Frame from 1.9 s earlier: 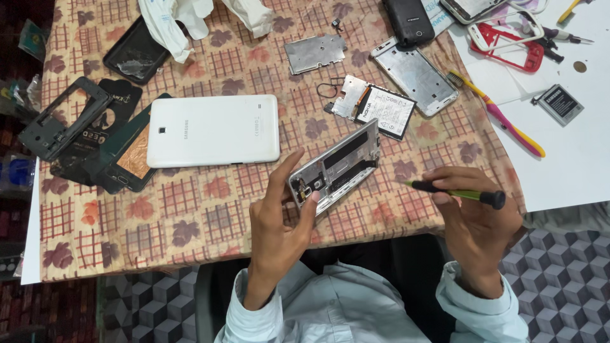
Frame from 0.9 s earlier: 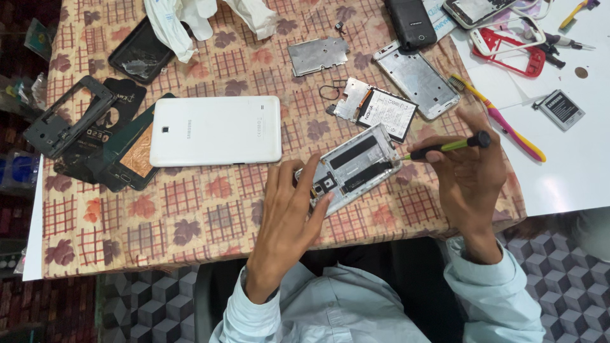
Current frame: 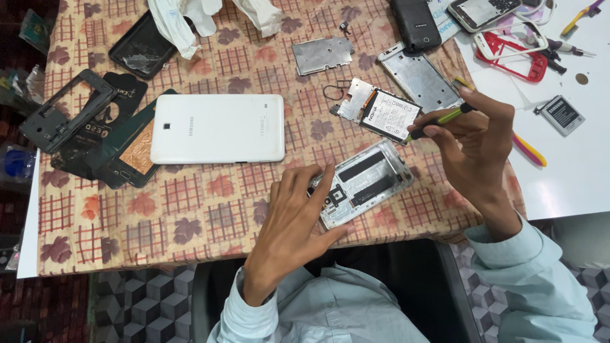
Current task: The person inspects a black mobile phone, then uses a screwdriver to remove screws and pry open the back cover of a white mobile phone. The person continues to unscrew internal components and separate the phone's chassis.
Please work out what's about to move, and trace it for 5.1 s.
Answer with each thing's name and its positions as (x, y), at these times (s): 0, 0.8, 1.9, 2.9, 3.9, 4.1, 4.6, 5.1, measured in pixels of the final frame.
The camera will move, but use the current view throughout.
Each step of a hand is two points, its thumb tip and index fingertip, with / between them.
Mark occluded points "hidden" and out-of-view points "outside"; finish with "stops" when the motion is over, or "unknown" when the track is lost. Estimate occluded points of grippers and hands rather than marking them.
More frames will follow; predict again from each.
green and black screwdriver: (438, 122) (429, 146) (423, 164) (415, 188) (403, 220) (412, 212) (428, 172) (425, 168)
left hand: (347, 233)/(328, 167) (340, 215)/(327, 163) (337, 214)/(340, 179) (348, 215)/(343, 182) (349, 218)/(349, 212) (332, 203)/(325, 205) (345, 214)/(339, 198) (351, 218)/(346, 188)
right hand: (430, 123)/(462, 95) (426, 152)/(462, 134) (426, 179)/(428, 174) (430, 195)/(410, 180) (396, 231)/(396, 218) (406, 221)/(406, 209) (437, 184)/(437, 169) (436, 180)/(437, 166)

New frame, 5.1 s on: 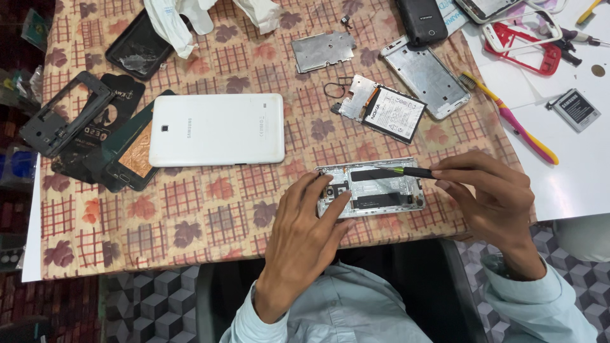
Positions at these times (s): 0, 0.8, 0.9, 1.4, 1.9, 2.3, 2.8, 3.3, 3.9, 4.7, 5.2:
green and black screwdriver: (426, 173) (494, 147) (495, 149) (472, 147) (488, 146) (473, 149) (471, 159) (471, 157) (473, 153) (441, 154) (441, 164)
left hand: (350, 225)/(344, 194) (360, 225)/(355, 186) (356, 225)/(350, 183) (356, 222)/(343, 174) (350, 223)/(341, 171) (344, 225)/(336, 174) stops
right hand: (438, 186)/(438, 171) (497, 150)/(546, 125) (500, 152)/(556, 126) (459, 160)/(501, 130) (462, 158)/(521, 134) (452, 163)/(508, 134) (447, 173)/(493, 150) (449, 172)/(494, 146) (453, 167)/(498, 139) (419, 164)/(478, 139) (422, 170)/(485, 156)

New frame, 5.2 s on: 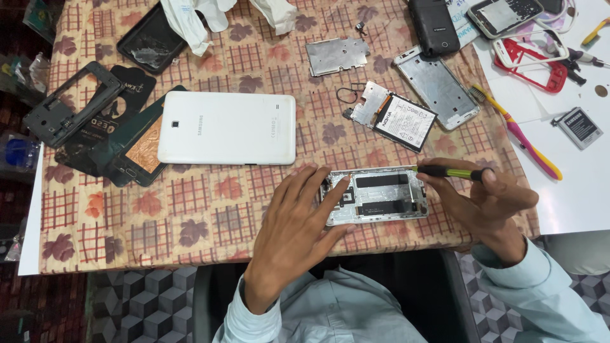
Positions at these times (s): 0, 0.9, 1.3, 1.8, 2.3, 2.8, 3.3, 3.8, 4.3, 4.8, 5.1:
green and black screwdriver: (450, 172) (443, 185) (443, 184) (447, 180) (385, 96) (332, 56) (353, 49) (419, 54) (442, 89) (450, 93) (452, 93)
left hand: (349, 228)/(343, 180) (347, 229)/(342, 183) (347, 228)/(341, 183) (347, 230)/(339, 184) (345, 230)/(337, 186) (346, 229)/(337, 185) (346, 229)/(337, 186) (350, 229)/(340, 184) (333, 221)/(325, 180) (257, 183)/(260, 99) (250, 177)/(250, 92)
right hand: (429, 177)/(497, 167) (419, 182)/(478, 190) (420, 182)/(485, 192) (422, 178)/(486, 185) (378, 112)/(410, 70) (328, 62)/(360, 30) (351, 57)/(387, 22) (414, 65)/(456, 21) (435, 96)/(479, 62) (444, 100)/(484, 67) (446, 101)/(484, 68)

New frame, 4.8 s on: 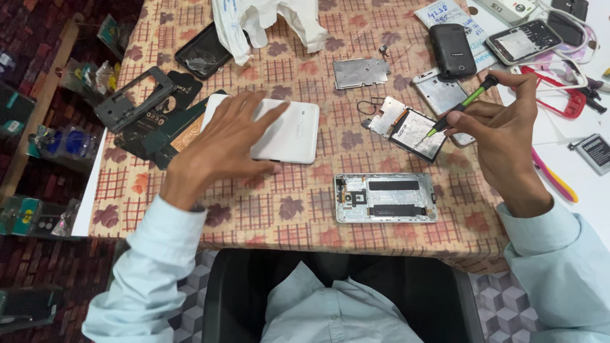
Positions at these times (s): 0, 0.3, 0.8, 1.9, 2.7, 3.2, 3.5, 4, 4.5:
green and black screwdriver: (459, 108) (461, 108) (452, 110) (419, 69) (497, 84) (471, 143) (465, 150) (463, 158) (464, 163)
left hand: (276, 175)/(285, 102) (270, 169)/(278, 96) (282, 167)/(284, 91) (371, 107)/(365, 107) (358, 139)/(358, 129) (340, 110)/(350, 101) (340, 108)/(355, 96) (344, 105)/(345, 103) (367, 213)/(371, 170)
right hand: (453, 114)/(491, 85) (455, 115)/(492, 86) (444, 117)/(488, 87) (414, 71)/(458, 46) (487, 94)/(549, 67) (462, 151)/(516, 126) (452, 161)/(505, 138) (451, 169)/(502, 148) (446, 177)/(504, 159)

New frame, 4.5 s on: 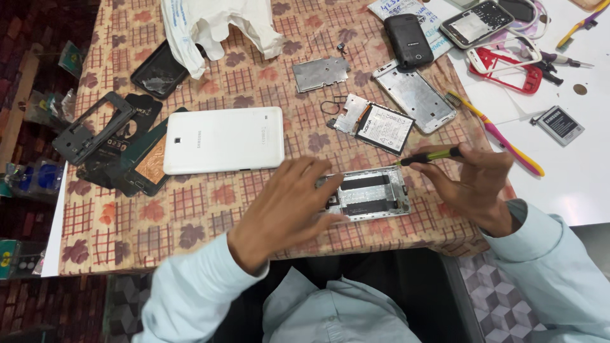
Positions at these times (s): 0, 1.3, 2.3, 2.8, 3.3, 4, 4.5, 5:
opened silver phone chassis: (362, 194) (386, 205) (425, 201) (424, 202) (423, 199) (419, 202) (417, 200) (416, 198)
green and black screwdriver: (429, 156) (428, 216) (428, 211) (427, 211) (416, 194) (416, 210) (413, 212) (417, 208)
left hand: (338, 219)/(337, 175) (396, 249)/(348, 195) (418, 260)/(405, 205) (416, 260)/(402, 209) (414, 256)/(403, 210) (414, 255)/(399, 212) (402, 242)/(397, 210) (400, 241)/(398, 210)
right hand: (414, 172)/(464, 149) (424, 221)/(425, 198) (427, 222)/(428, 196) (428, 222)/(428, 197) (415, 211)/(420, 187) (415, 221)/(417, 196) (413, 217)/(414, 193) (413, 211)/(414, 191)

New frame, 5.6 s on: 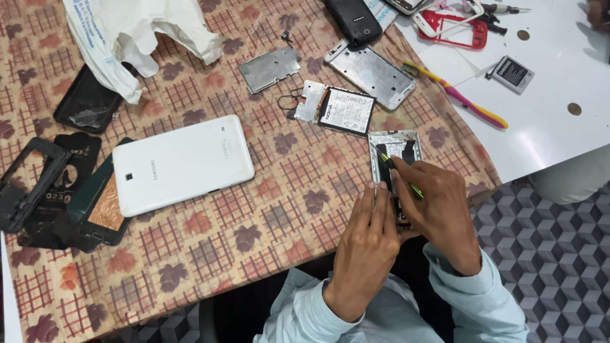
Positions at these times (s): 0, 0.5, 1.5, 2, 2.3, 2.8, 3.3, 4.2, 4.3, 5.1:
green and black screwdriver: (399, 171) (406, 190) (402, 173) (402, 172) (404, 176) (402, 171) (402, 173) (400, 175) (404, 192) (400, 176)
left hand: (389, 226)/(384, 193) (393, 225)/(386, 193) (400, 224)/(386, 194) (414, 229)/(385, 192) (414, 228)/(385, 191) (412, 229)/(385, 191) (410, 228)/(385, 191) (405, 225)/(383, 193) (393, 223)/(385, 192) (385, 221)/(384, 192)
right hand: (397, 180)/(393, 162) (403, 194)/(397, 172) (400, 178)/(395, 161) (400, 182)/(396, 168) (403, 182)/(398, 168) (399, 177)/(395, 161) (398, 175)/(395, 161) (397, 179)/(392, 163) (400, 192)/(396, 175) (396, 182)/(393, 164)

